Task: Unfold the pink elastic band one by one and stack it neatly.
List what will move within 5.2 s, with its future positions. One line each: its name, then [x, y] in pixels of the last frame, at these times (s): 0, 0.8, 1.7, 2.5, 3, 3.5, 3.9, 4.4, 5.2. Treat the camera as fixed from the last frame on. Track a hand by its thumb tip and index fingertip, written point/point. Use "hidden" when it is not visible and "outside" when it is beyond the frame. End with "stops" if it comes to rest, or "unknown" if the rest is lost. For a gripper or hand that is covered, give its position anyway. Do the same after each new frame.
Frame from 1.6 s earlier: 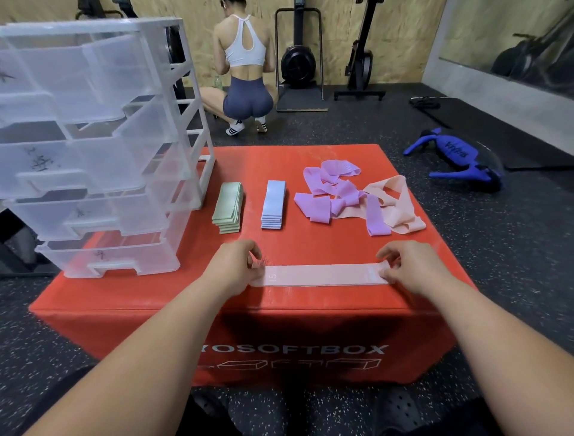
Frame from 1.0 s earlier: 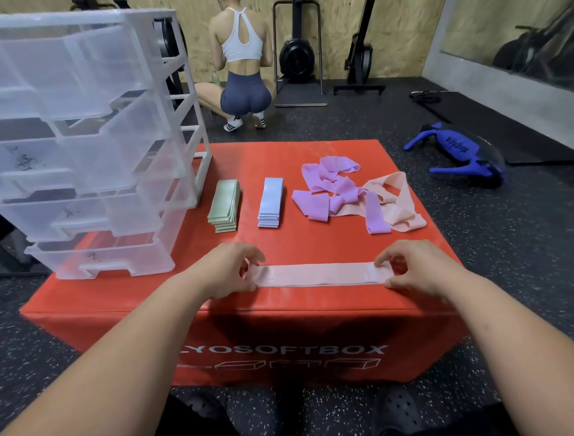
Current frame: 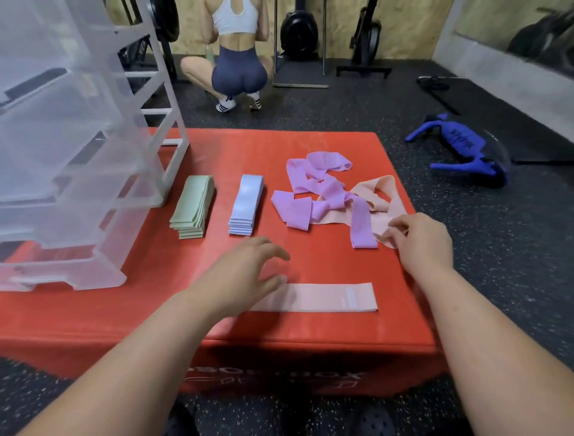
pink elastic band: [386, 202] [392, 260] [318, 233] [311, 210] [294, 249] [287, 299] [291, 300] [292, 300] [303, 300]
pink elastic band: hidden hidden [386, 247] [386, 247] [386, 247] [386, 247] [386, 247] [386, 247] [396, 240]
left hand: [284, 275]/[288, 257] [313, 274]/[314, 262] [283, 194]/[288, 192] [239, 189]/[239, 184] [215, 234]/[209, 241] [216, 282]/[214, 275] [226, 288]/[224, 264] [220, 315]/[231, 277] [296, 281]/[300, 256]
right hand: [393, 232]/[391, 228] [403, 254]/[412, 245] [316, 230]/[312, 224] [376, 228]/[374, 226] [372, 245]/[377, 251] [357, 288]/[362, 276] [355, 287]/[360, 268] [365, 321]/[357, 287] [410, 267]/[409, 247]

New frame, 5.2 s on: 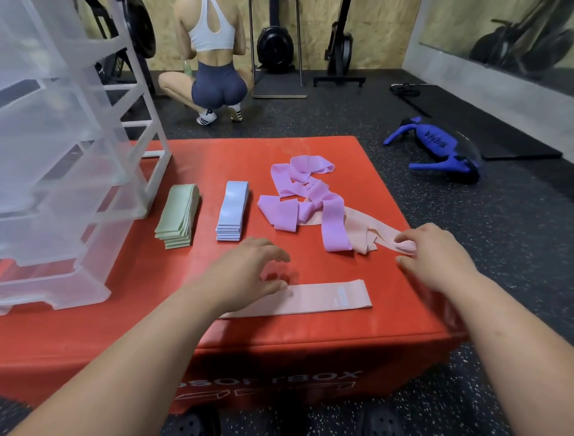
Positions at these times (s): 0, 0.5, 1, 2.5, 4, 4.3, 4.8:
pink elastic band: [381, 232] [371, 217] [338, 220] [345, 205] [286, 298] stops
left hand: [287, 281]/[290, 256] [327, 263]/[330, 245] [328, 226]/[327, 225] [300, 223]/[298, 224] [204, 291]/[218, 279] [214, 303]/[223, 276] [211, 324]/[219, 286]
right hand: [397, 260]/[395, 241] [386, 226]/[385, 225] [346, 212]/[346, 208] [400, 188]/[411, 171] [364, 289]/[355, 273] [355, 299]/[348, 271] [358, 312]/[344, 284]

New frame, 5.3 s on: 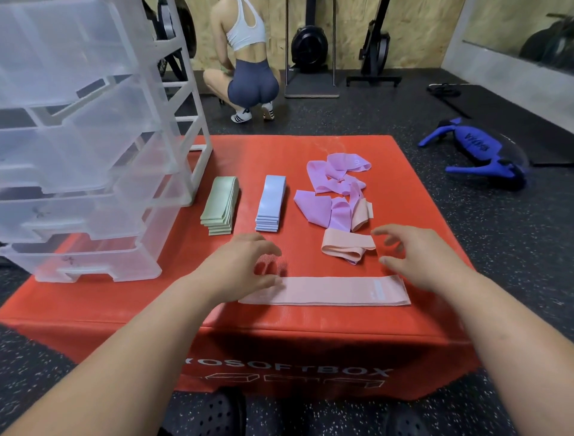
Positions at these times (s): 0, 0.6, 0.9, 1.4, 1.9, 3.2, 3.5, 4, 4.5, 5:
pink elastic band: [346, 245] [336, 236] [337, 232] [335, 237] [330, 224] [325, 286] [324, 289] [325, 289] [328, 292] [328, 292]
left hand: [283, 278]/[281, 251] [330, 218]/[331, 212] [325, 216]/[327, 217] [326, 209]/[329, 205] [284, 182]/[287, 186] [246, 270]/[246, 261] [249, 279]/[249, 272] [254, 306]/[266, 272] [289, 274]/[288, 247] [318, 249]/[321, 231]
right hand: [379, 262]/[370, 235] [349, 210]/[344, 206] [353, 212]/[351, 198] [336, 236]/[337, 221] [344, 245]/[346, 238] [396, 278]/[397, 263] [393, 287]/[392, 274] [399, 313]/[384, 282] [376, 255]/[373, 236] [368, 228]/[365, 221]

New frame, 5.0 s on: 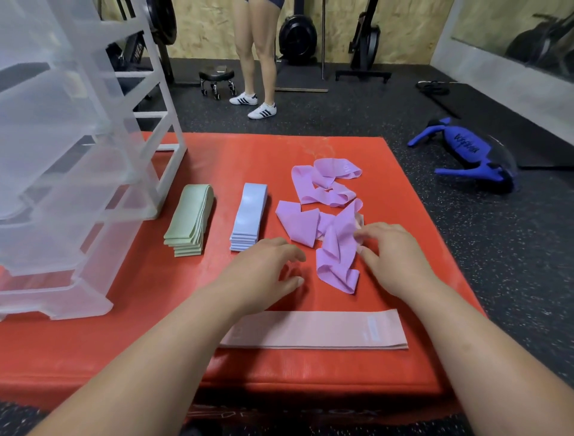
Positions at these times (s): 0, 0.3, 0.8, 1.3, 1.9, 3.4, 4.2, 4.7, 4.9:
pink elastic band: [360, 225] [399, 221] [419, 237] [398, 257] [340, 232] [317, 247] [302, 264] [310, 298] [307, 319]
purple elastic band: [339, 252] [363, 244] [376, 249] [363, 278] stops
left hand: [302, 276]/[305, 254] [307, 269]/[309, 253] [327, 264]/[330, 248] [351, 254]/[351, 223] [313, 210]/[318, 213] [295, 214]/[296, 215] [207, 237]/[205, 240] [213, 289]/[205, 292] [213, 304]/[208, 301]
right hand: [359, 249]/[355, 240] [404, 231]/[413, 220] [423, 215]/[432, 217] [399, 208]/[402, 222] [360, 252]/[355, 244] [325, 270]/[329, 260] [379, 288]/[387, 278] [404, 306]/[400, 287] [393, 319]/[393, 302]

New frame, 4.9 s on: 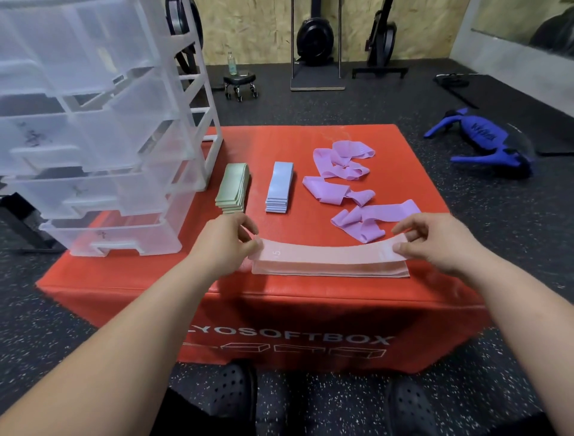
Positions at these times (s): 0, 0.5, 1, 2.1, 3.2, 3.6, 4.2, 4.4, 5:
stack of pink elastic bands: hidden hidden hidden hidden [344, 260] [324, 253] [273, 257] [272, 259] [278, 260]
left hand: [258, 240]/[254, 237] [264, 249]/[263, 241] [268, 274]/[277, 240] [270, 265]/[271, 258] [365, 222]/[359, 238] [335, 235]/[331, 217] [233, 255]/[232, 239] [238, 260]/[236, 243] [257, 276]/[260, 246]
right hand: [396, 251]/[396, 238] [394, 265]/[390, 247] [397, 282]/[385, 253] [394, 268]/[395, 257] [368, 239]/[368, 228] [338, 274]/[332, 221] [295, 274]/[290, 242] stops

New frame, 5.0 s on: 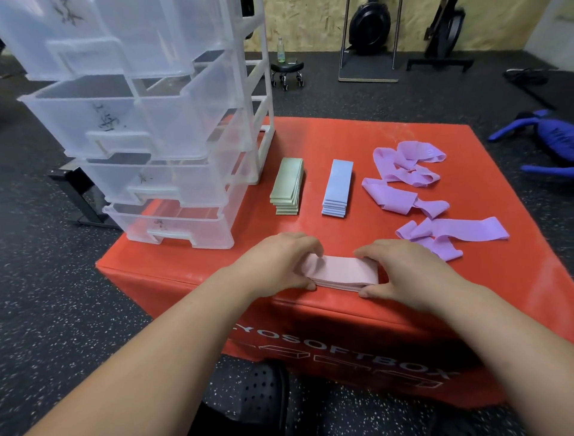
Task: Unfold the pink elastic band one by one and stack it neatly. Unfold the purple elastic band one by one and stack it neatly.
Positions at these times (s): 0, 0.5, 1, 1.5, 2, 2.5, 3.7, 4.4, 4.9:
stack of pink elastic bands: [339, 271] [339, 273] [329, 247] [296, 219] [297, 240] [296, 240] [285, 248] stops
left hand: [315, 286]/[321, 255] [318, 287]/[316, 265] [335, 278]/[311, 244] [291, 244]/[266, 220] [292, 265]/[275, 242] [299, 264]/[282, 240] [407, 261]/[403, 229] [412, 229]/[421, 218] [388, 217]/[391, 214]
right hand: [357, 292]/[352, 252] [357, 272]/[359, 251] [347, 246]/[343, 212] [319, 209]/[320, 191] [309, 232]/[307, 221] [312, 231]/[306, 225] [453, 260]/[453, 256] [451, 259]/[449, 253] [511, 279]/[500, 277]

